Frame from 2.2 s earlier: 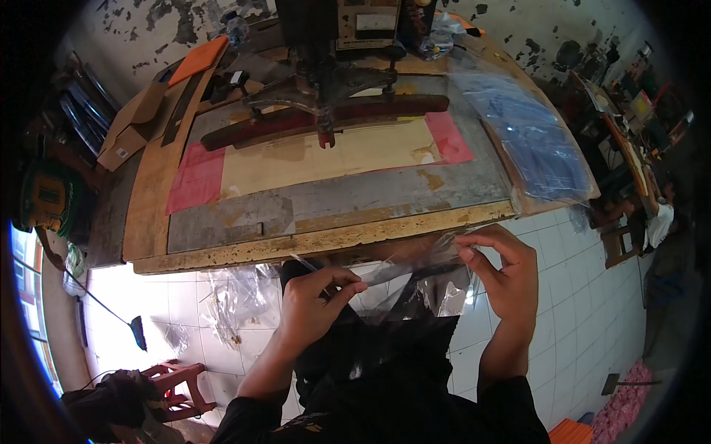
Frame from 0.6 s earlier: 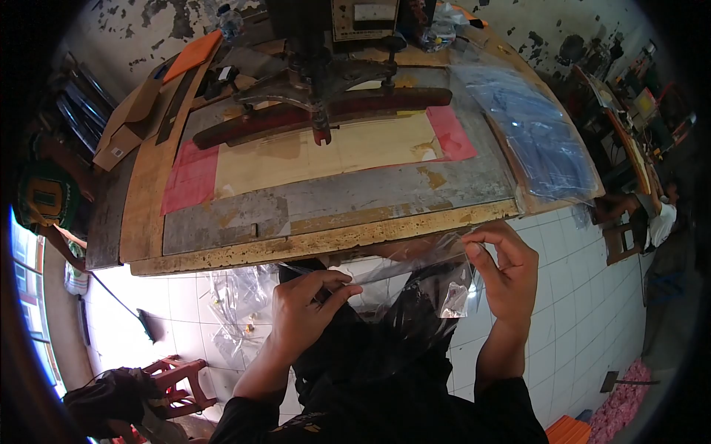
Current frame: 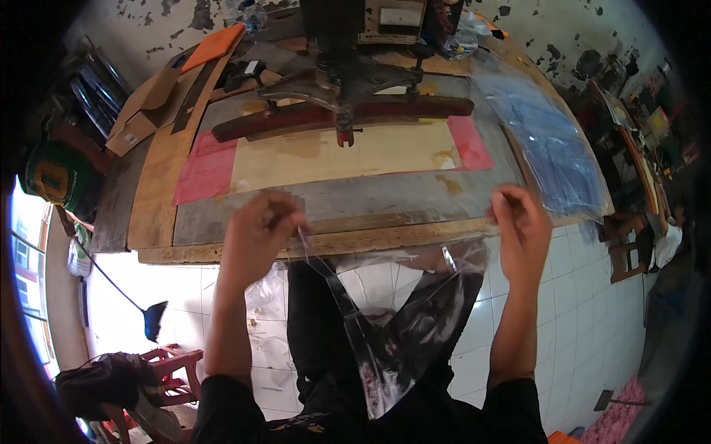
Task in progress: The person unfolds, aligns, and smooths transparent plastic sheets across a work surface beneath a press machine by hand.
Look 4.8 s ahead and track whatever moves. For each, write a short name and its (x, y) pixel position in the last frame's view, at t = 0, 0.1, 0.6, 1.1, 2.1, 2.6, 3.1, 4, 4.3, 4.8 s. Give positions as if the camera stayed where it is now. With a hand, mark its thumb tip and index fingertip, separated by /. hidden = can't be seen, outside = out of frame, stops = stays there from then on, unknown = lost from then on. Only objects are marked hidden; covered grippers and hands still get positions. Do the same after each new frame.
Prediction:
transparent plastic sheet: (394, 309) (383, 280) (372, 231) (369, 215) (360, 214) (360, 206) (361, 205) (355, 207) stops
left hand: (301, 217)/(293, 208) (299, 187)/(291, 172) (298, 164)/(289, 148) (296, 159)/(294, 143) (282, 161)/(285, 152) (296, 181)/(292, 145) (285, 187)/(294, 143) (286, 180)/(292, 149) (288, 180)/(288, 153) (290, 183)/(287, 156)
right hand: (497, 197)/(496, 192) (475, 167)/(474, 165) (433, 144)/(436, 141) (438, 144)/(441, 141) (419, 138)/(421, 134) (424, 159)/(419, 141) (424, 151)/(416, 137) stops

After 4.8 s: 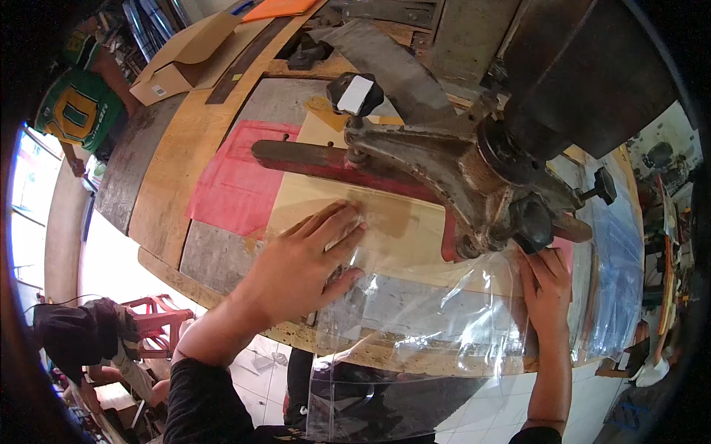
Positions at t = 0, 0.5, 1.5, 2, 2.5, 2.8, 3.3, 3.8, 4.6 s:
transparent plastic sheet: (422, 333) (422, 330) (422, 340) (432, 337) (435, 340) (434, 341) (430, 346) stops
left hand: (355, 272)/(361, 229) (354, 271)/(357, 228) (353, 274)/(361, 229) (353, 272)/(369, 228) (356, 276)/(367, 232) (342, 301)/(344, 264) (328, 312)/(333, 282) stops
right hand: (527, 266)/(524, 246) (527, 266)/(525, 245) (524, 268)/(525, 250) (526, 269)/(526, 253) (528, 274)/(529, 257) (529, 309)/(533, 293) (534, 317)/(535, 304) stops

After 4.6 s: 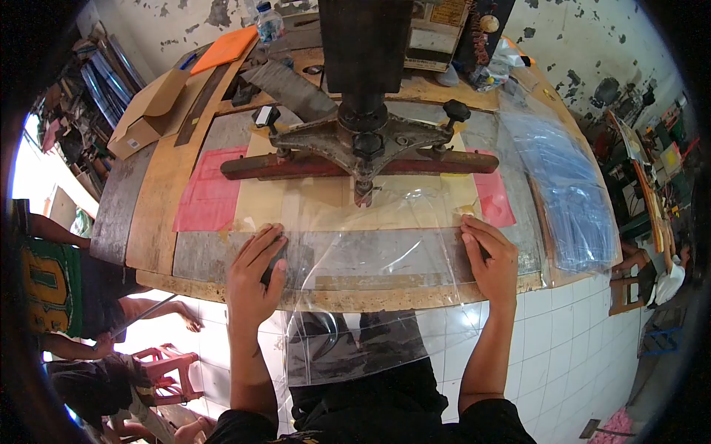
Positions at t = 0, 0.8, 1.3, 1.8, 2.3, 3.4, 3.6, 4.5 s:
transparent plastic sheet: (372, 277) (374, 280) (380, 280) (394, 299) (388, 289) (384, 287) (393, 290) (404, 334)
left hand: (281, 262)/(283, 241) (280, 265)/(281, 246) (283, 266)/(282, 248) (303, 253)/(300, 233) (302, 250)/(288, 212) (304, 247)/(284, 206) (306, 242)/(279, 205) (406, 360)/(393, 306)
right hand: (469, 235)/(466, 227) (466, 236)/(468, 223) (454, 198)/(459, 195) (495, 247)/(500, 239) (493, 243)/(500, 223) (492, 245)/(496, 227) (487, 248)/(491, 230) (449, 312)/(449, 289)

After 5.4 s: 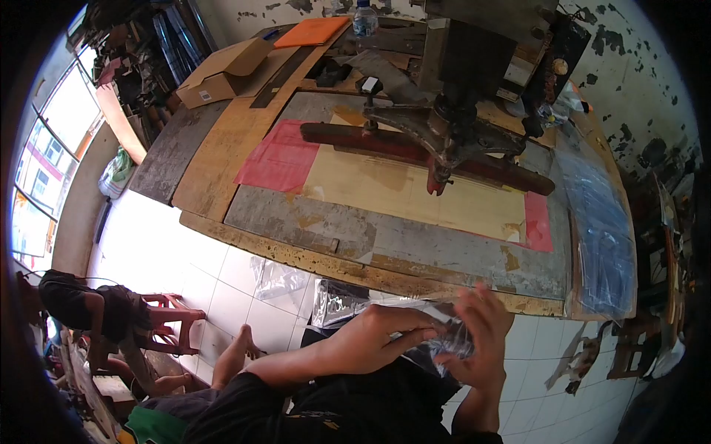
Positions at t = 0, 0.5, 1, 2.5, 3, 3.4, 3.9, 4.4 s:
transparent plastic sheet: (417, 327) (417, 325) (420, 329) (417, 310) (425, 289) (431, 283) (430, 276) (422, 276)
left hand: (425, 334)/(434, 328) (428, 331)/(439, 315) (430, 324)/(439, 311) (332, 287)/(322, 265) (366, 227)/(366, 205) (367, 231)/(364, 195) (368, 205)/(362, 189) (361, 188)/(353, 200)
right hand: (435, 346)/(466, 297) (421, 348)/(450, 290) (430, 332)/(447, 294) (490, 253)/(488, 247) (515, 222)/(513, 222) (518, 211)/(513, 215) (516, 211)/(511, 218) (512, 217)/(507, 220)

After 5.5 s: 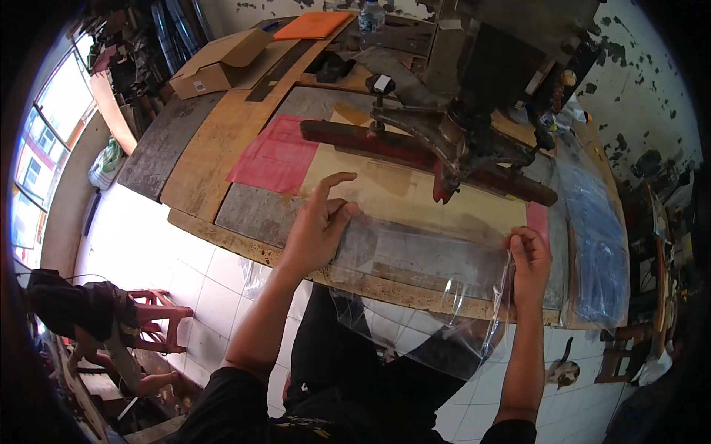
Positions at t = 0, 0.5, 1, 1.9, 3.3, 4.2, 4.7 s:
transparent plastic sheet: (422, 289) (421, 290) (422, 290) (421, 296) (426, 313) (423, 264) (430, 260)
left hand: (355, 203)/(355, 185) (353, 203)/(355, 191) (350, 202)/(353, 201) (351, 206)/(350, 205) (351, 232)/(345, 234) (362, 185)/(363, 178) (364, 186)/(370, 174)
right hand: (514, 237)/(511, 232) (514, 238)/(509, 232) (515, 237)/(509, 236) (518, 242)/(513, 241) (539, 268)/(532, 271) (499, 211)/(501, 210) (507, 218)/(501, 205)

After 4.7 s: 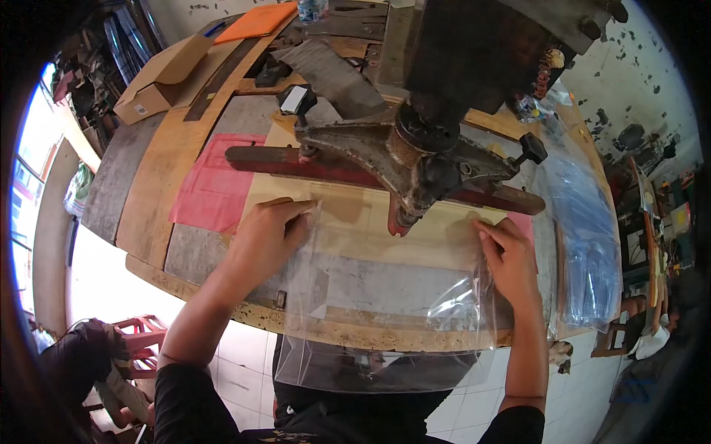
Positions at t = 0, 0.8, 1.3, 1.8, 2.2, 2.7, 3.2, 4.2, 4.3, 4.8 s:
left hand: (306, 221)/(312, 203) (305, 217)/(313, 198) (307, 216)/(312, 200) (307, 215)/(311, 202) (307, 231)/(310, 215) (288, 289)/(288, 269) (277, 288)/(281, 275) (273, 286)/(275, 280) stops
right hand: (484, 237)/(477, 221) (484, 233)/(479, 219) (485, 230)/(479, 215) (485, 229)/(481, 215) (490, 250)/(486, 235) (513, 284)/(503, 273) stops

